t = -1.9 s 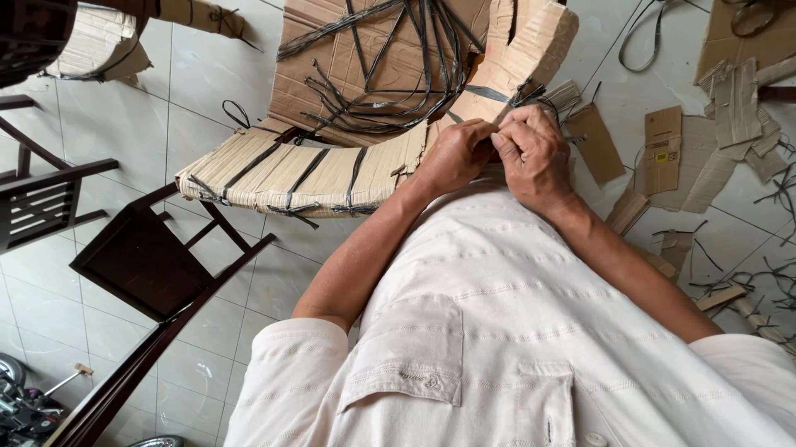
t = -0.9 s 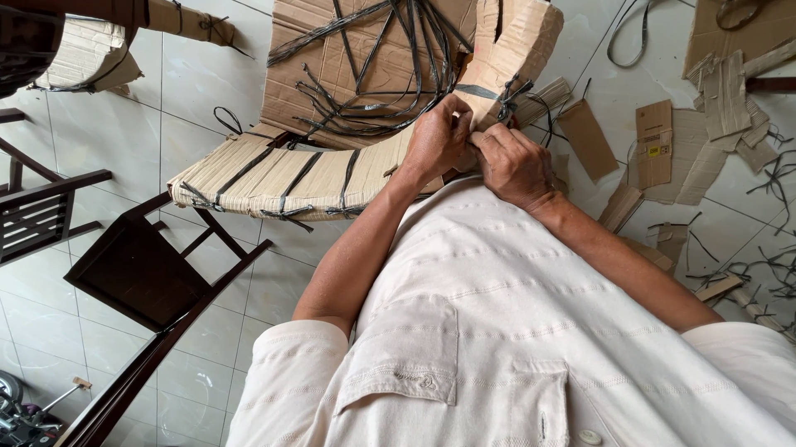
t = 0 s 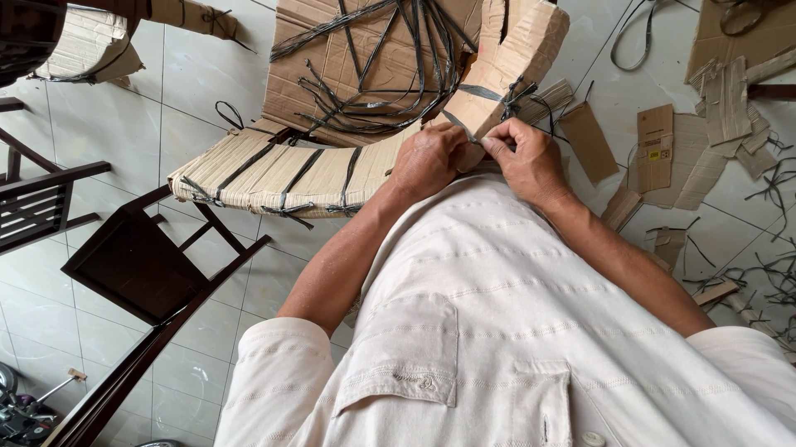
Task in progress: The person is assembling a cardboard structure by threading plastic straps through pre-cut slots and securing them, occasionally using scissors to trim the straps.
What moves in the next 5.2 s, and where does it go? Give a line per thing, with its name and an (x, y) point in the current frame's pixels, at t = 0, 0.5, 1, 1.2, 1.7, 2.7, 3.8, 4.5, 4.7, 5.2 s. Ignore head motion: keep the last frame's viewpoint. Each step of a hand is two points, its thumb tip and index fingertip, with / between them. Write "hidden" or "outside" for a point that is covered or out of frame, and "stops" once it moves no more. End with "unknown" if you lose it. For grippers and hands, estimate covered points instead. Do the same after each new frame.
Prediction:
dark grey plastic strap: (470, 134) (482, 144) (490, 138) (478, 133) (468, 133) (471, 128) (479, 124) (484, 117) (473, 113) (483, 132)
left hand: (465, 150)/(463, 149) (475, 138)/(472, 144) (491, 153)/(492, 144) (487, 150)/(485, 147) (490, 152)/(490, 146) (489, 138)/(487, 134) (474, 129)/(472, 107) (482, 148)/(492, 113) (477, 147)/(491, 118) (474, 144)/(472, 141)
right hand: (487, 138)/(486, 138) (514, 149)/(513, 157) (500, 135)/(502, 154) (494, 114)/(484, 130) (491, 131)/(485, 131) (495, 125)/(495, 131) (483, 137)/(481, 130) (491, 136)/(489, 137) (490, 138)/(492, 140) (487, 139)/(484, 144)

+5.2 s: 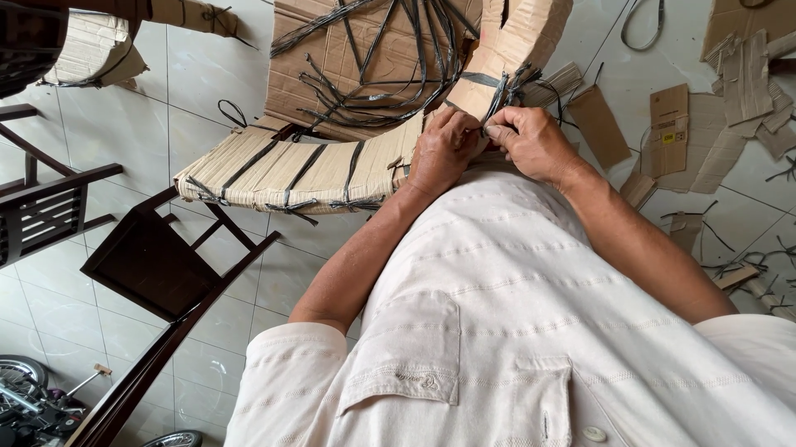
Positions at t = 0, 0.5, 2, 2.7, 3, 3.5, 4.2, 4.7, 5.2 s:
dark grey plastic strap: (485, 120) (481, 123) (458, 116) stops
dark grey plastic strap: hidden hidden hidden hidden (422, 90) (258, 90) (346, 188) (309, 146) (374, 187)
left hand: (475, 133)/(473, 131) (484, 139)/(479, 135) (427, 169)/(421, 162) (426, 106)/(421, 109) (419, 104)/(413, 104) (276, 83)/(261, 81) (346, 218)/(336, 212) (312, 175)/(299, 165) (333, 163)/(331, 149)
right hand: (489, 128)/(486, 133) (489, 129)/(488, 132) outside outside outside outside (509, 5)/outside (386, 165)/(368, 128) (410, 208)/(431, 220)

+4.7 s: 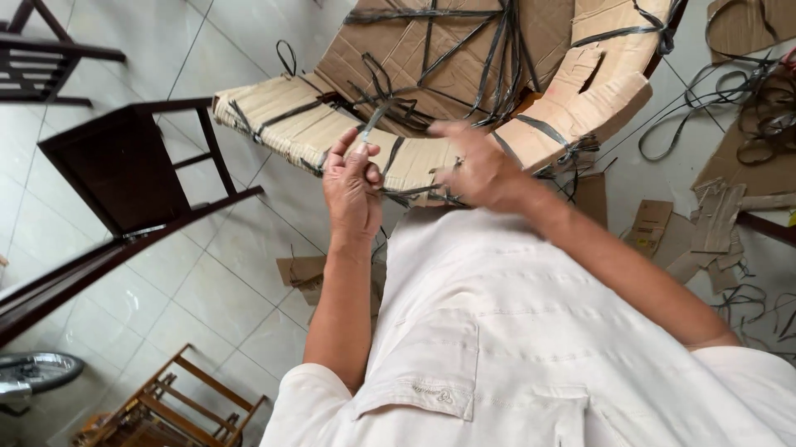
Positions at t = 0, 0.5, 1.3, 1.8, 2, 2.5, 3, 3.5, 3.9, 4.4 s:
dark grey plastic strap: (372, 122) (414, 184) (469, 223) (429, 221) (421, 223) (416, 170) (431, 174) (451, 167) (438, 202) (382, 176)
left hand: (364, 149)/(353, 134) (382, 147)/(383, 132) (440, 144)/(431, 134) (439, 135)/(429, 137) (431, 129)/(435, 129) (443, 127)/(438, 125) (457, 130)/(443, 138) (419, 175)/(450, 174) (451, 185)/(457, 191) (409, 120)/(410, 123)
right hand: (442, 169)/(436, 129) (445, 216)/(458, 235) (514, 286)/(507, 290) (441, 283)/(427, 274) (426, 263)/(424, 255) (409, 208)/(403, 198) (416, 216)/(407, 214) (418, 204)/(421, 212) (423, 200)/(424, 222) (414, 215)/(409, 227)

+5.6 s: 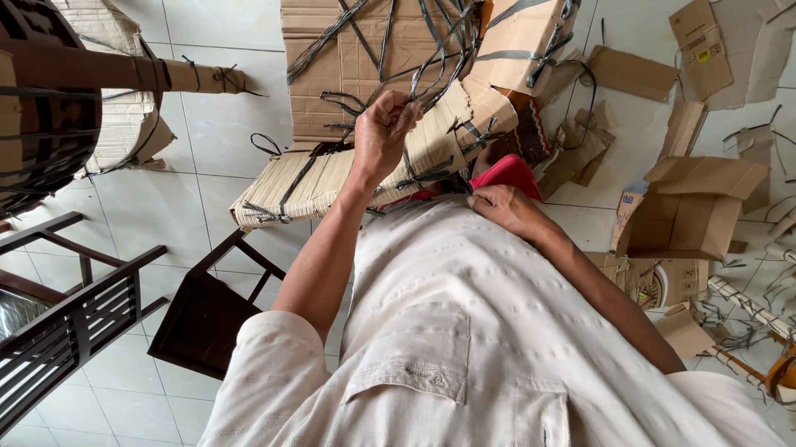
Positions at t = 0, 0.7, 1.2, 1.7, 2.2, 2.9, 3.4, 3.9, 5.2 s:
dark grey plastic strap: (423, 179) (461, 151) (466, 141) (469, 148) (455, 142) (462, 150) (468, 144) (445, 149) (437, 146)
left hand: (416, 101)/(418, 105) (459, 166)/(464, 162) (469, 158)/(452, 171) (466, 166)/(461, 167) (468, 164)/(468, 161) (463, 155)/(454, 163) (463, 156)/(447, 167) (441, 143)/(426, 154) (451, 110)/(442, 119)
right hand: (479, 200)/(482, 214) (465, 162)/(478, 182) (482, 141)/(486, 132) (494, 190)/(500, 172) (481, 216)/(499, 198) (471, 176)/(467, 144) (482, 170)/(474, 162) (463, 166)/(457, 153) (446, 160)/(439, 161)

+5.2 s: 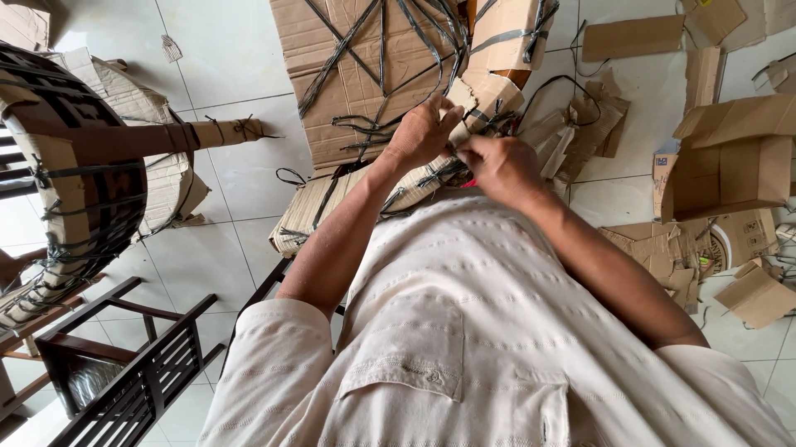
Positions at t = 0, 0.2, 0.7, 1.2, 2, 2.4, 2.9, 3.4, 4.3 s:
dark grey plastic strap: (454, 144) (466, 132) (465, 140) (476, 149) (472, 140) (466, 130) (471, 128) (473, 118) (468, 131)
left hand: (461, 108)/(453, 119) (462, 121)/(454, 125) (463, 146)/(458, 168) (451, 135)/(453, 154) (471, 151)/(471, 149) (473, 149)/(470, 150) (476, 131)/(471, 139) (469, 124)/(472, 123) (464, 144)/(465, 113)
right hand: (465, 155)/(459, 157) (468, 144)/(469, 148) (477, 141)/(474, 144) (508, 171)/(504, 177) (483, 122)/(479, 135) (477, 135)/(474, 134) (481, 137)/(482, 139) (474, 131)/(482, 133) (474, 136)/(473, 134)

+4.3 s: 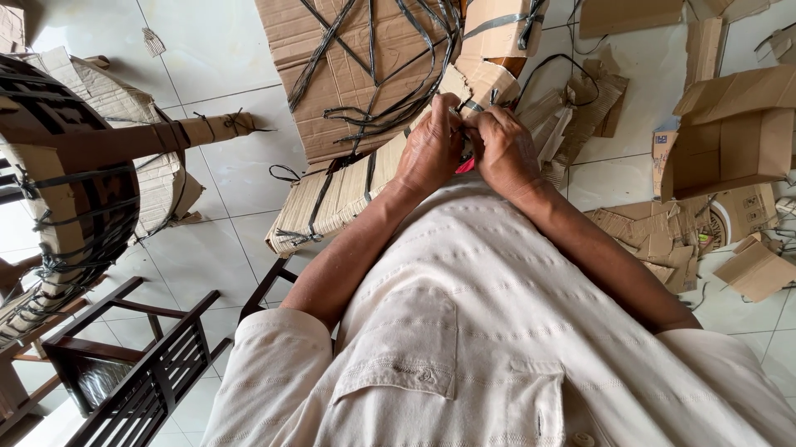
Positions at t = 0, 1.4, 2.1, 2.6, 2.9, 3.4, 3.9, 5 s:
dark grey plastic strap: (463, 124) (460, 131) (447, 114) stops
dark grey plastic strap: hidden hidden hidden hidden (454, 55) (394, 34) outside (427, 65)
left hand: (459, 138)/(458, 106) (449, 150)/(444, 146) (430, 145)/(420, 150) (421, 97)/(421, 105) (451, 74)/(452, 74) (411, 60)/(414, 57) (484, 27)/(473, 14) (315, 69)/(349, 54)
right hand: (469, 130)/(467, 128) (484, 115)/(493, 126) (549, 43)/(552, 36) outside outside outside outside (528, 34)/(529, 55)

